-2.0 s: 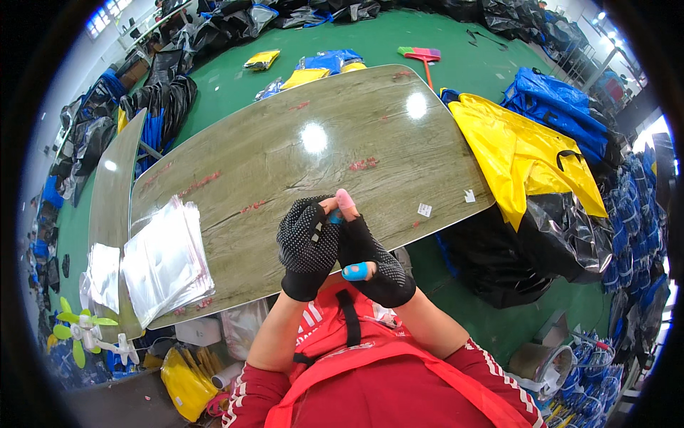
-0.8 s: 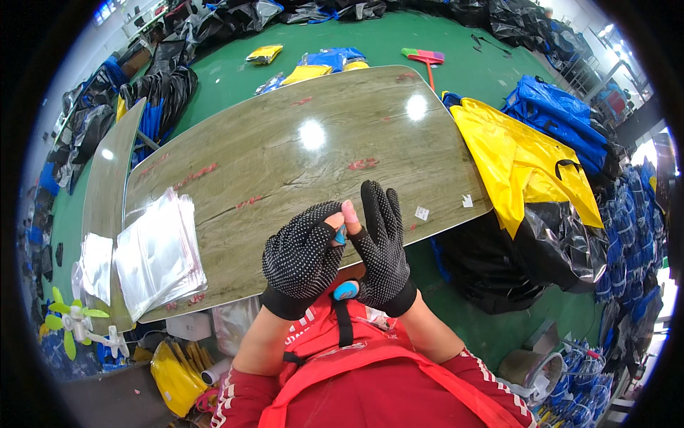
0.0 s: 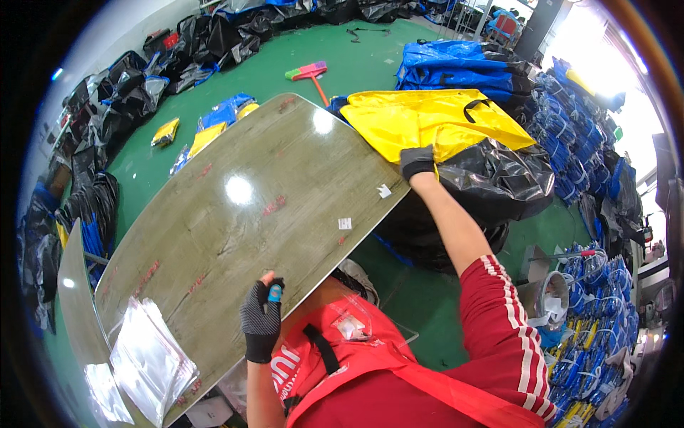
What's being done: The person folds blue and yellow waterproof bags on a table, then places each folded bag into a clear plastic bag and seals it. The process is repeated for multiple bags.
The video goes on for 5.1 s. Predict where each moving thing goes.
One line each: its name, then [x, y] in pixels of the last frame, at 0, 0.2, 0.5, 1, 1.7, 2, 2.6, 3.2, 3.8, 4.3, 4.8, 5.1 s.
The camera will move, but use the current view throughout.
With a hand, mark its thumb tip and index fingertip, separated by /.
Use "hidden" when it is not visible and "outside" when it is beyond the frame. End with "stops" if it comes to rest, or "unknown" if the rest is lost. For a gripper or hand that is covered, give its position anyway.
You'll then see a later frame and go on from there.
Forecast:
yellow and black waterproof bag: [449, 139] [442, 137] [312, 232] [284, 251] [266, 271] [262, 257] [262, 257] [249, 264] [257, 261] [254, 253] [234, 266] [247, 260]
left hand: [272, 288]/[270, 275] [238, 280]/[254, 272] [170, 281]/[195, 271] [205, 304]/[206, 303] [267, 321]/[262, 281] [301, 292]/[287, 261] [203, 376]/[179, 373] [227, 376]/[211, 363] [369, 311]/[371, 302] [161, 279]/[176, 275] [132, 300]/[128, 300] [175, 274]/[149, 270]
right hand: [397, 154]/[401, 148] [403, 171]/[400, 167] [376, 355]/[363, 350] [374, 189]/[384, 184] [338, 181]/[348, 165] [348, 139]/[342, 137] [368, 111]/[370, 111] [359, 127]/[362, 114] [241, 113]/[251, 106] [250, 81]/[258, 79] [282, 207]/[262, 172] [314, 190]/[311, 166]

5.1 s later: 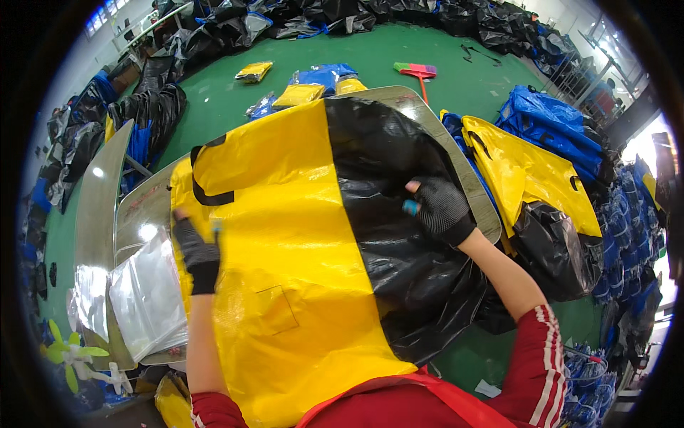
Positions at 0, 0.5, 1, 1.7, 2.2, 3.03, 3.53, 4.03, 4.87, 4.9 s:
yellow and black waterproof bag: [321, 251] [334, 235] [318, 240] [342, 276] [351, 264] [350, 243] [319, 246] [342, 239] [369, 276] [367, 276]
left hand: [224, 226]/[196, 210] [398, 247]/[399, 221] [403, 244]/[403, 220] [328, 269]/[326, 250] [341, 266]/[329, 233] [346, 285]/[364, 260] [185, 322]/[181, 315] [259, 271]/[249, 246] [377, 315]/[396, 298] [372, 319]/[390, 301]
right hand: [414, 206]/[420, 180] [492, 160]/[500, 158] [380, 195]/[373, 165] [369, 233]/[381, 228] [412, 204]/[417, 175] [412, 232]/[418, 230] [409, 213]/[412, 210] [414, 222]/[432, 185] [407, 237]/[411, 227] [400, 230]/[405, 219]

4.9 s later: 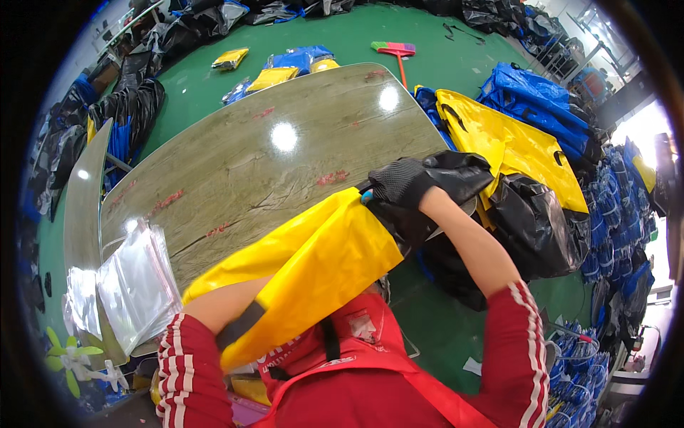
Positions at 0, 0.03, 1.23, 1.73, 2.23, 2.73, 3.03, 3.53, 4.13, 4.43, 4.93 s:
yellow and black waterproof bag: [337, 251] [335, 251] [323, 235] [335, 228] [275, 265] [284, 265] [283, 259] [272, 270] [270, 265] [300, 224] [317, 227]
left hand: [348, 292]/[367, 274] [344, 296]/[361, 277] [367, 255]/[358, 213] [399, 237]/[388, 194] [350, 238]/[355, 218] [343, 249]/[326, 216] [348, 256]/[331, 219] [220, 280]/[207, 254] [203, 331]/[205, 310] [291, 265]/[278, 225] [339, 232]/[347, 205]
right hand: [371, 210]/[376, 200] [365, 203]/[372, 193] [404, 185]/[412, 165] [476, 190]/[489, 188] [337, 244]/[333, 206] [315, 144]/[315, 146] [320, 150]/[314, 153] [268, 273]/[264, 234] [283, 284]/[273, 264] [309, 299]/[300, 282] [343, 295]/[336, 272]

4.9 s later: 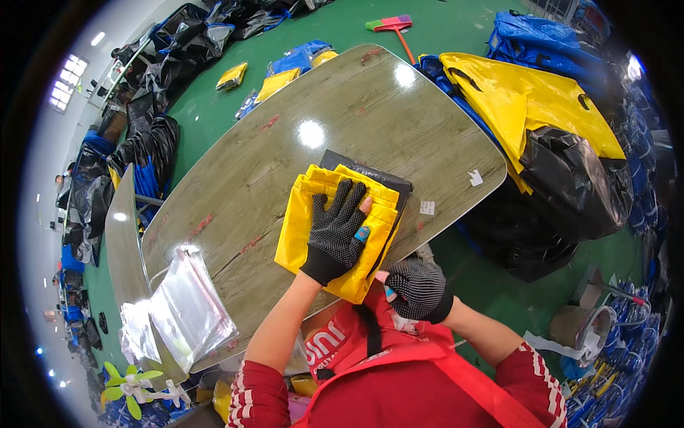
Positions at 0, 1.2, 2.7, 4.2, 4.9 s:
yellow and black waterproof bag: [342, 225] [347, 229] [316, 324] [357, 315] [357, 312]
clear plastic bag: [190, 307] [184, 321] [251, 246] [324, 236] [331, 244]
left hand: [365, 225]/[368, 196] [198, 289]/[193, 290] [286, 310]/[281, 300] [302, 312]/[305, 301] [329, 342]/[315, 323]
right hand: [377, 290]/[366, 268] [382, 220]/[372, 213] [327, 247]/[329, 249] [402, 325]/[396, 311] [399, 336]/[399, 321]

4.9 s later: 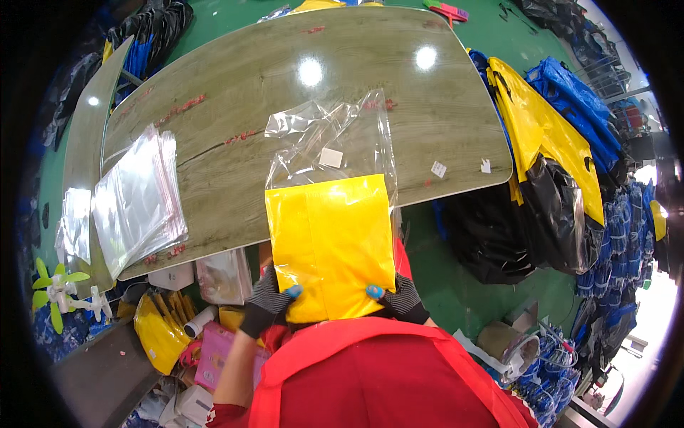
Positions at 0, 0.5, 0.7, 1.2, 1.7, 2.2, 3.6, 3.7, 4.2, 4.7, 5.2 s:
yellow and black waterproof bag: [330, 248] [330, 255] [317, 257] [329, 256] [316, 254] [355, 254] [325, 243] [325, 243] [359, 215] [310, 214] [296, 160]
clear plastic bag: [330, 166] [328, 203] [313, 205] [322, 228] [314, 240] [360, 258] [325, 239] [325, 238] [362, 205] [308, 201] [292, 141]
left hand: [292, 273]/[280, 247] [287, 266]/[288, 238] [276, 255]/[282, 234] [284, 261]/[285, 234] [264, 245]/[273, 231] [278, 240]/[284, 215] [260, 211]/[260, 216] [256, 194]/[254, 196] [237, 128]/[259, 98] [252, 201]/[242, 165] [167, 144]/[196, 117]
right hand: [367, 287]/[367, 272] [367, 256]/[364, 231] [368, 258]/[360, 235] [365, 250]/[359, 223] [361, 251]/[353, 228] [397, 169]/[364, 158] [371, 193]/[371, 181] [377, 173]/[376, 164] [393, 76]/[375, 79] [356, 194]/[363, 150] [425, 76]/[393, 67]

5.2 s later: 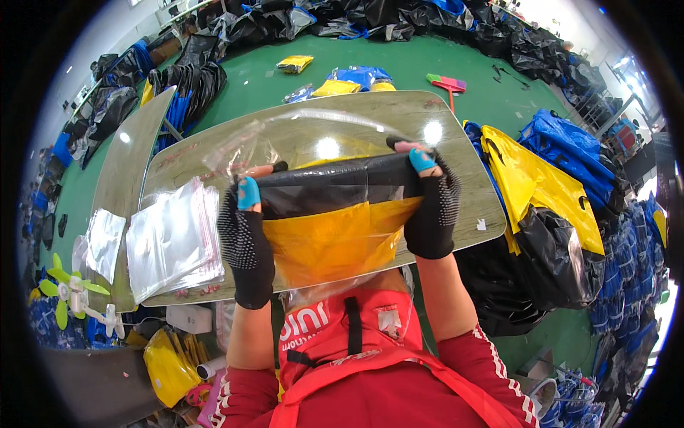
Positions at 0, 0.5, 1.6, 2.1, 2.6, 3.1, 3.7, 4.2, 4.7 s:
yellow and black waterproof bag: [336, 214] [324, 160] [340, 284] [339, 278] [337, 279] [337, 281] [338, 283] [325, 295] [371, 112]
clear plastic bag: [333, 201] [324, 147] [339, 270] [338, 266] [335, 267] [336, 267] [338, 281] [324, 293] [371, 111]
yellow and black waterproof bag: [543, 205] [543, 205] [543, 205] [543, 205] [543, 205] [543, 205] [543, 205] [543, 205] [557, 198]
left hand: [246, 190]/[263, 177] [203, 152]/[214, 146] [285, 211]/[292, 212] [286, 210]/[290, 202] [285, 215]/[292, 208] [264, 208]/[275, 209] [267, 284]/[278, 280] [281, 256]/[269, 239] [281, 142]/[298, 136]
right hand: [416, 158]/[397, 153] [448, 120]/[447, 106] [374, 203]/[376, 205] [298, 199]/[296, 191] [303, 211]/[294, 200] [435, 108]/[434, 108] [406, 255]/[389, 241] [342, 249]/[350, 232] [524, 197]/[528, 191]

